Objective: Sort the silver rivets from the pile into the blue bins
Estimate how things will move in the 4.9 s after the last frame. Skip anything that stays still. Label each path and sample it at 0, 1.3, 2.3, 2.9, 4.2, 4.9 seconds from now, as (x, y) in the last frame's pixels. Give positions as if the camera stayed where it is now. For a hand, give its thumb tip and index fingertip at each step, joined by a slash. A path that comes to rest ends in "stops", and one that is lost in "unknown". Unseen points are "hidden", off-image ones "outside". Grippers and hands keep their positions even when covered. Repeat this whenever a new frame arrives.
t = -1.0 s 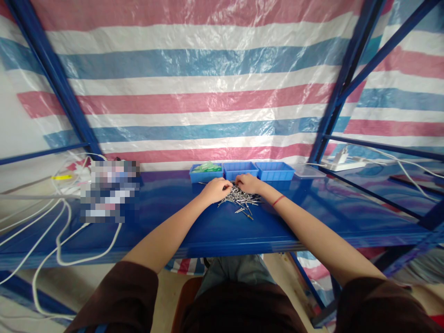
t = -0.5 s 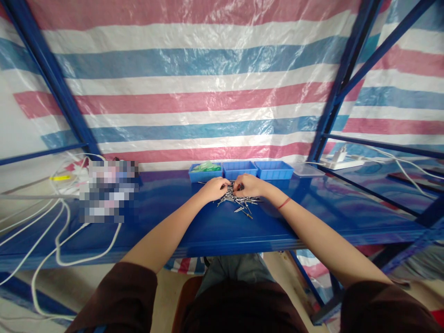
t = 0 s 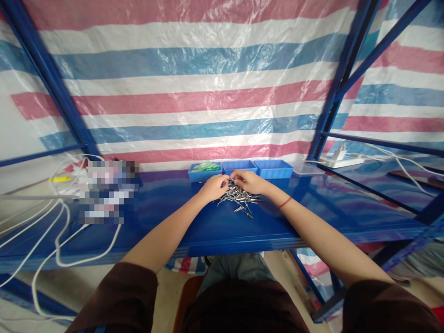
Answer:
left hand: (227, 185)/(231, 183) (232, 178)/(230, 178) (230, 182)/(232, 180) (231, 183)/(234, 180) (230, 179)/(228, 178) (230, 187)/(233, 186)
right hand: (236, 182)/(231, 182) (235, 177)/(232, 177) (235, 193)/(236, 195) (237, 178)/(232, 175) (234, 178)/(231, 179) (244, 182)/(242, 186)

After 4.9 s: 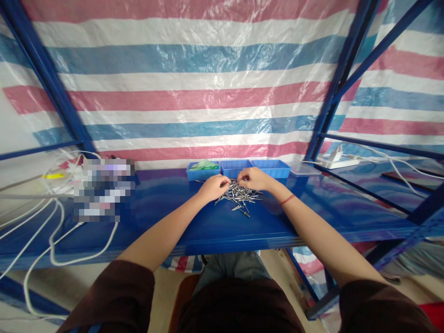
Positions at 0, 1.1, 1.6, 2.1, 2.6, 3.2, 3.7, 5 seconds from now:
silver rivet: hidden (229, 178) (228, 176) (241, 161) hidden hidden hidden hidden
silver rivet: hidden hidden hidden hidden hidden hidden (236, 184) (229, 176)
left hand: (228, 186)/(231, 185) (231, 179)/(228, 183) (230, 178)/(230, 179) (229, 178)/(230, 171) (236, 192)/(236, 194) (233, 193)/(234, 193) (234, 185)/(235, 185) (232, 179)/(231, 179)
right hand: (241, 182)/(239, 185) (229, 177)/(229, 179) (232, 177)/(229, 177) (241, 164)/(240, 166) (245, 172)/(243, 175) (242, 191)/(236, 192) (238, 190)/(236, 191) (232, 176)/(229, 176)

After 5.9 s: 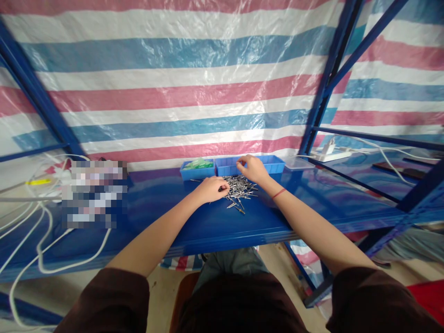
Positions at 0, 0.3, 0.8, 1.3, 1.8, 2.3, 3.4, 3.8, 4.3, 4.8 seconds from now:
silver rivet: hidden hidden (224, 175) (225, 171) (224, 168) (234, 163) hidden hidden hidden hidden
left hand: (227, 190)/(228, 192) (226, 188)/(227, 190) (221, 174)/(223, 177) (226, 173)/(228, 175) (220, 169)/(221, 167) (217, 182)/(221, 182) unknown
right hand: (238, 163)/(237, 164) (232, 170)/(231, 173) (229, 177)/(226, 178) (226, 169)/(225, 171) (230, 169)/(227, 170) (236, 163)/(236, 165) (229, 180)/(227, 184) (228, 182)/(227, 185) (224, 176)/(224, 178) (225, 175)/(224, 176)

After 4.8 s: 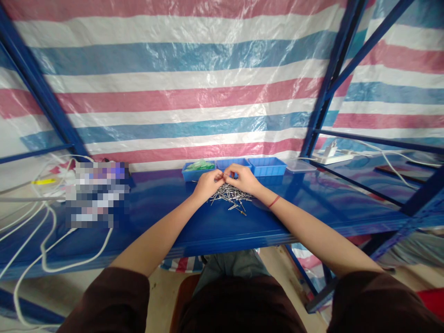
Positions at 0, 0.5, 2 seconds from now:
silver rivet: (223, 178) (240, 160) hidden
right hand: (226, 177)/(226, 178) (239, 161)/(238, 164) (227, 181)/(224, 181)

